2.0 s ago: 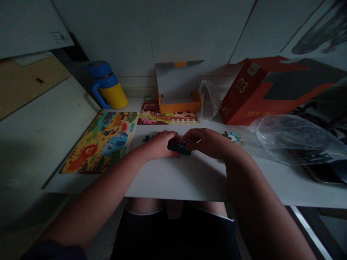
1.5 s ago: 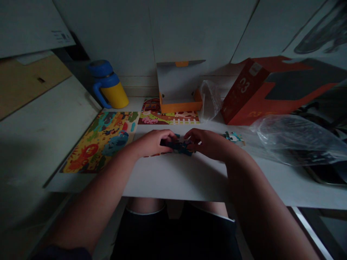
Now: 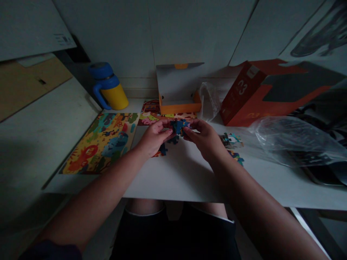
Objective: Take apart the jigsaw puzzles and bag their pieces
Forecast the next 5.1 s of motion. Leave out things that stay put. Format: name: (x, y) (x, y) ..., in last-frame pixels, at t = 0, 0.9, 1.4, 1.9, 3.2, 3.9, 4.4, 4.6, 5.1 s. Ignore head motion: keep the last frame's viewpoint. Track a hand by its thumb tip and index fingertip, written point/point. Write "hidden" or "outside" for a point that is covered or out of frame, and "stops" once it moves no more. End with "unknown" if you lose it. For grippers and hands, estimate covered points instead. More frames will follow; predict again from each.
small stack of blue puzzle pieces: (179, 128) (189, 124) (186, 127) (181, 128) (186, 130) (182, 132) (179, 129) (179, 130) (191, 122)
red and blue puzzle section: (159, 151) (159, 151) (159, 151) (159, 151) (164, 153) (173, 147) stops
left hand: (174, 131)/(174, 122) (173, 136)/(173, 130) (174, 138)/(170, 133) (175, 130)/(176, 129) (159, 158)/(159, 143) (168, 131)/(169, 135) (175, 130)/(176, 131) (176, 132)/(177, 134) (178, 146)/(174, 137)
right hand: (183, 128)/(187, 127) (188, 125)/(189, 121) (185, 127)/(188, 125) (181, 129)/(182, 126) (187, 131)/(184, 126) (182, 131)/(181, 129) (181, 128)/(181, 128) (180, 129)/(178, 128) (191, 121)/(191, 120)

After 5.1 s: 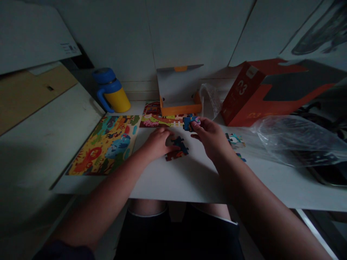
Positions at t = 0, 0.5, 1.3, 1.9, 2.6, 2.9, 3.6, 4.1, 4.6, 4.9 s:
small stack of blue puzzle pieces: (191, 123) (188, 125) (182, 129) (188, 126) (189, 125) (188, 126) (184, 129) (183, 129) (182, 130) (178, 134)
red and blue puzzle section: (177, 149) (177, 150) (177, 149) (177, 149) (178, 148) (177, 147) (169, 141) (173, 141) stops
left hand: (179, 147)/(175, 138) (179, 144)/(174, 138) (177, 132)/(175, 128) (178, 138)/(177, 136) (183, 156)/(182, 141) (181, 155)/(182, 143) (166, 148)/(162, 140) (168, 137)/(164, 133) (168, 134)/(168, 129) (169, 133)/(171, 129)
right hand: (191, 122)/(191, 122) (188, 124)/(189, 123) (184, 128)/(184, 128) (188, 125)/(188, 124) (189, 124)/(190, 122) (188, 125)/(188, 124) (185, 128)/(186, 126) (183, 129)/(184, 127) (184, 128)/(184, 127) (180, 132)/(181, 131)

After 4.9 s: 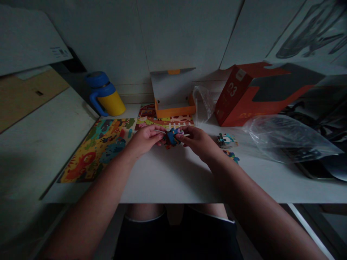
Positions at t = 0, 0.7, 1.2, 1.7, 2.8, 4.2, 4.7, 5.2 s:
small stack of blue puzzle pieces: (173, 136) (208, 130) (233, 155) stops
pile of teal and white puzzle pieces: (227, 140) (227, 140) (227, 140) (227, 140) (227, 138) (225, 139) (222, 138) (220, 138)
left hand: (165, 136)/(166, 131) (169, 141)/(168, 135) (170, 149)/(167, 141) (171, 150)/(169, 144) (177, 154)/(176, 155) stops
right hand: (175, 134)/(176, 133) (211, 131)/(208, 129) (237, 155)/(232, 154) (241, 150)/(244, 150) (232, 134)/(233, 138) (220, 142)/(222, 141) unknown

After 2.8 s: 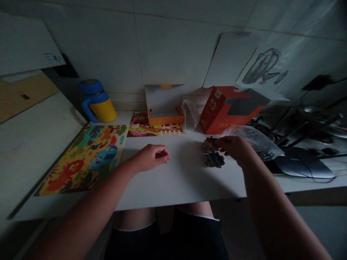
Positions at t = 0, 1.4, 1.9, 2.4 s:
right hand: (214, 141)/(216, 144) (206, 148)/(207, 146) unknown

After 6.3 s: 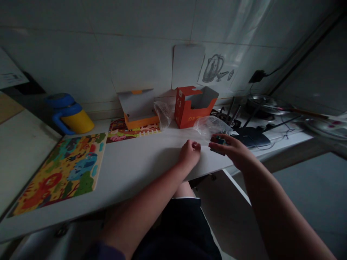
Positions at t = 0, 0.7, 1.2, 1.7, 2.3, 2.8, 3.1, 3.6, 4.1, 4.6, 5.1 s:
yellow safari animal jigsaw puzzle: (66, 168) (66, 168) (66, 168) (66, 168) (66, 168) (73, 167) (74, 168) (73, 173) (83, 176) (113, 170) (120, 167)
large clear plastic bag: (211, 128) (208, 136) (212, 132) (211, 136) stops
pile of teal and white puzzle pieces: (219, 141) hidden hidden (204, 133) stops
left hand: (200, 144)/(197, 144) (214, 153)/(213, 153) (202, 145)/(203, 145) (202, 149)/(203, 149) (128, 184)/(131, 183) (67, 176)/(60, 172) (67, 175)/(57, 169) (70, 186)/(54, 182) (102, 196)/(88, 195) (166, 201)/(159, 189) (84, 185)/(72, 185)

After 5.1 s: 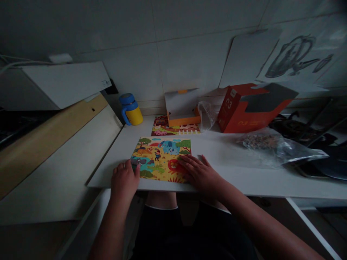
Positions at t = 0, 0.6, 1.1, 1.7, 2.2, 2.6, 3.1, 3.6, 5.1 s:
yellow safari animal jigsaw puzzle: (163, 157) (186, 156) (185, 153) (184, 157) (184, 157) (184, 157) (184, 158) (184, 158) (184, 161)
left hand: (137, 164)/(129, 161) (160, 160)/(157, 160) (165, 145)/(163, 138) (166, 146)/(162, 136) (166, 143)/(163, 138) (163, 147)/(161, 143) (167, 138)/(166, 135) (172, 143)/(172, 138) (174, 145)/(170, 140)
right hand: (187, 173)/(179, 162) (209, 153)/(205, 151) (205, 143)/(207, 136) (205, 142)/(205, 134) (204, 136)/(204, 136) (205, 137)/(205, 136) (204, 136)/(205, 137) (197, 140)/(198, 136) (193, 143)/(198, 140)

